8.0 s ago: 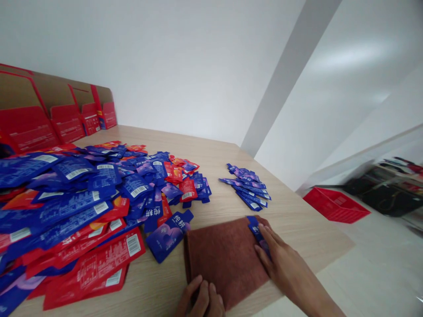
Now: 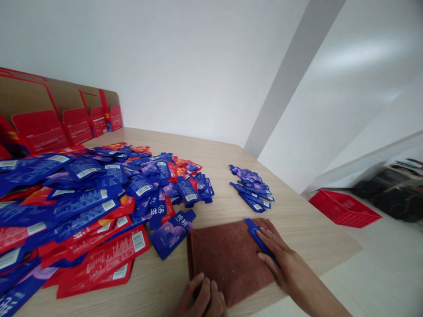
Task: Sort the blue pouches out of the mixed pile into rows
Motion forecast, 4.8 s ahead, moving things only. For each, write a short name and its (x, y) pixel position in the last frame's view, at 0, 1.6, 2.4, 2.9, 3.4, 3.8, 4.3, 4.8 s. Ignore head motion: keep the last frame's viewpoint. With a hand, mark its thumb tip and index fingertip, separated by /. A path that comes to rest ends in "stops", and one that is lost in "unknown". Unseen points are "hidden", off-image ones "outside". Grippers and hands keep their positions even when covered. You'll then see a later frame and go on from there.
blue pouch: (258, 237) (208, 182) (205, 187) stops
blue pouch: hidden hidden (240, 182) (216, 269) (257, 230) (273, 237) (208, 250) (259, 236)
right hand: (263, 250)/(253, 229) (210, 176)/(211, 173) (240, 177)/(239, 181) (215, 244)/(209, 224) (255, 239)/(247, 226) (278, 245)/(268, 224) (218, 273)/(204, 253) (270, 251)/(257, 228)

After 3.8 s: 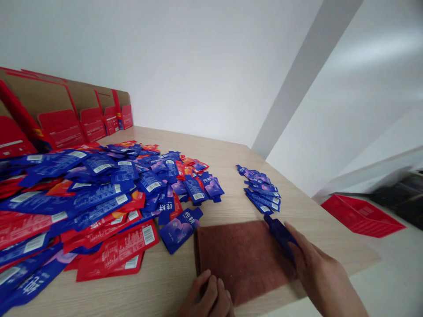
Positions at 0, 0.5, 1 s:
blue pouch: (282, 238) (215, 247) (266, 237)
right hand: (287, 247)/(277, 225) (223, 269)/(210, 249) (278, 252)/(264, 229)

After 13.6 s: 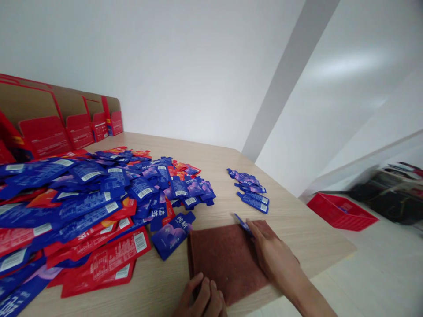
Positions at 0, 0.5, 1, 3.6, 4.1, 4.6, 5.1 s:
blue pouch: (244, 225) (204, 253) (249, 232) hidden hidden hidden hidden
blue pouch: (255, 203) (255, 203) (255, 203) (245, 198) (206, 250) (257, 232) (226, 262)
right hand: (256, 240)/(244, 221) (214, 275)/(200, 252) (250, 241)/(244, 223) (248, 201)/(245, 203) (208, 273)/(194, 251) (255, 241)/(252, 225) (236, 245)/(227, 222)

